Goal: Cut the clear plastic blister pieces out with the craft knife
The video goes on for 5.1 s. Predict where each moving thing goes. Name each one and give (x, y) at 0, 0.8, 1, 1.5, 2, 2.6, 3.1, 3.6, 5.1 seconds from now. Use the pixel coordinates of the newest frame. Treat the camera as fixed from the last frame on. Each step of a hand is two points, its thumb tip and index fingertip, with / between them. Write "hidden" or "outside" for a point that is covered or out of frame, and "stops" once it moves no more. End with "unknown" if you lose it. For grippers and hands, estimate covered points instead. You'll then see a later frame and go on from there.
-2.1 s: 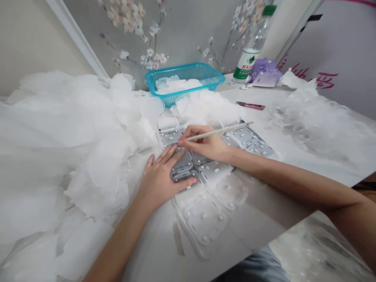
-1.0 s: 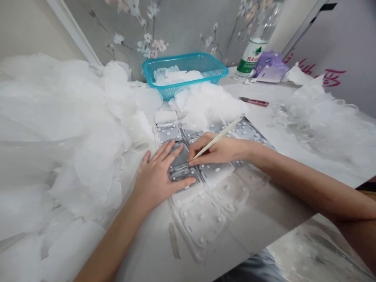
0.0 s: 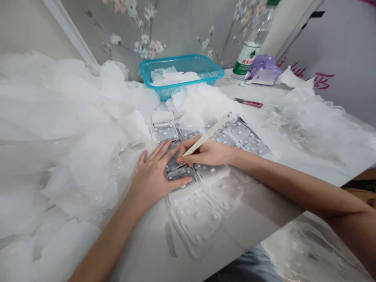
cream-handled craft knife: (205, 138) (204, 148) (208, 143) (225, 129) (234, 126) (238, 124) (231, 132) (240, 130) (231, 116)
left hand: (189, 178)/(179, 146) (191, 178)/(180, 149) (190, 178)/(180, 148) (183, 172)/(179, 149) (202, 182)/(199, 164) (208, 185)/(203, 162) (209, 189)/(202, 166) (208, 189)/(203, 164) (205, 179)/(187, 151)
right hand: (179, 164)/(182, 164) (178, 170)/(180, 171) (180, 171)/(181, 170) (196, 147)/(198, 144) (204, 155)/(209, 148) (206, 148)/(210, 145) (203, 158)/(204, 155) (213, 154)/(217, 154) (195, 137)/(204, 132)

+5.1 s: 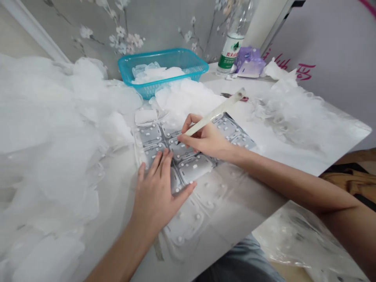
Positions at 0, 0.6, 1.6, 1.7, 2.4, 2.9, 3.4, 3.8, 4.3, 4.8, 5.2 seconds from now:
cream-handled craft knife: (212, 115) (200, 152) (198, 150) (201, 157) (204, 153) (208, 158) (234, 122) (220, 130) (219, 122) (217, 130) (217, 130)
left hand: (191, 180)/(173, 153) (171, 168)/(165, 151) (169, 172)/(166, 150) (171, 173)/(167, 151) (171, 172)/(167, 150) (170, 172)/(167, 153) (169, 170)/(172, 148) (168, 170)/(176, 161) (186, 161)/(190, 146) stops
right hand: (177, 139)/(187, 132) (172, 148)/(177, 149) (173, 151)/(177, 151) (174, 154)/(179, 156) (173, 154)/(180, 155) (176, 158)/(182, 161) (184, 137)/(192, 131) (186, 135)/(187, 128) (185, 130)/(193, 125) (187, 132)/(193, 132) (187, 134)/(194, 133)

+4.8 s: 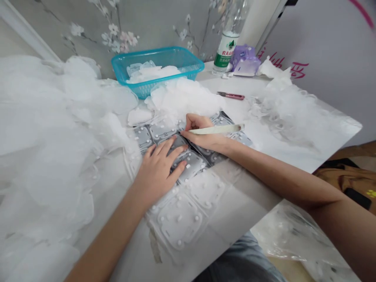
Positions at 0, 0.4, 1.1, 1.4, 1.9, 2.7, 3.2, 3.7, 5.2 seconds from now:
cream-handled craft knife: (213, 130) (214, 130) (213, 130) (214, 131) (216, 131) (225, 112) (202, 124) (199, 130) (202, 123)
left hand: (183, 161)/(185, 148) (183, 161)/(185, 148) (184, 162)/(185, 149) (183, 162)/(185, 150) (183, 162)/(178, 145) (181, 157)/(178, 154) (185, 164)/(176, 149) (185, 164)/(176, 150) (185, 163)/(175, 146)
right hand: (183, 132)/(190, 132) (184, 134)/(191, 133) (182, 134)/(190, 134) (186, 138)/(190, 138) (191, 142)/(195, 141) (181, 130)/(190, 125) (174, 133)/(177, 144) (172, 150)/(179, 154) (178, 137)/(182, 145)

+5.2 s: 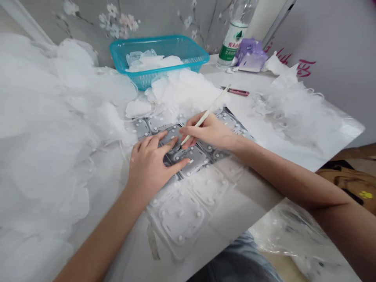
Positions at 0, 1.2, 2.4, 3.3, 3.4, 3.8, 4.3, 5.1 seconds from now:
cream-handled craft knife: (205, 117) (209, 113) (197, 119) (201, 115) (199, 117) (197, 119) (195, 119) (201, 111)
right hand: (179, 131)/(183, 139) (189, 134)/(193, 139) (175, 143)/(180, 148) (179, 136)/(184, 140) (177, 136)/(182, 141) (175, 138)/(182, 142) (172, 141)/(179, 145) (176, 117)/(186, 133)

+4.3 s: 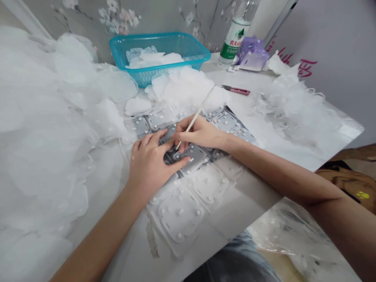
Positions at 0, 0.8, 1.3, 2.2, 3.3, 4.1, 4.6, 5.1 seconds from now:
cream-handled craft knife: (196, 117) (202, 109) (209, 116) (189, 141) (191, 136) (199, 131) (197, 129) (192, 128)
left hand: (186, 157)/(176, 146) (187, 163)/(175, 136) (170, 152)/(173, 136) (167, 156)/(170, 138) (170, 157)/(171, 140) (180, 173)/(172, 136) (179, 173)/(172, 135) (178, 171)/(173, 139)
right hand: (172, 138)/(179, 143) (177, 114)/(187, 131) (175, 124)/(182, 140) (159, 144)/(169, 152) (163, 151)/(179, 158) (166, 145)/(176, 156) (165, 134)/(174, 148) (163, 144)/(174, 156)

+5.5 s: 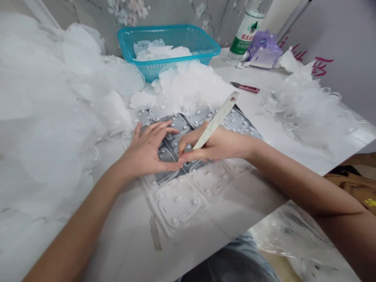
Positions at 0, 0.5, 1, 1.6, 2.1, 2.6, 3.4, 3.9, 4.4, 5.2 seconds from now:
cream-handled craft knife: (213, 125) (217, 122) (218, 119) (223, 118) (224, 121) (225, 117) (225, 113) (230, 110) (219, 105) (170, 122)
left hand: (184, 168)/(178, 133) (184, 168)/(177, 134) (183, 165)/(176, 134) (181, 165)/(175, 135) (181, 165)/(176, 133) (181, 166)/(176, 135) (180, 164)/(175, 135) (180, 165)/(176, 135) (184, 163)/(176, 134) (164, 194)/(162, 167)
right hand: (180, 163)/(188, 163) (192, 163)/(192, 162) (193, 159)/(200, 157) (197, 158)/(203, 156) (196, 159)/(201, 160) (199, 157)/(202, 157) (204, 149)/(209, 150) (208, 146)/(212, 149) (205, 140)/(211, 139) (147, 154)/(151, 151)

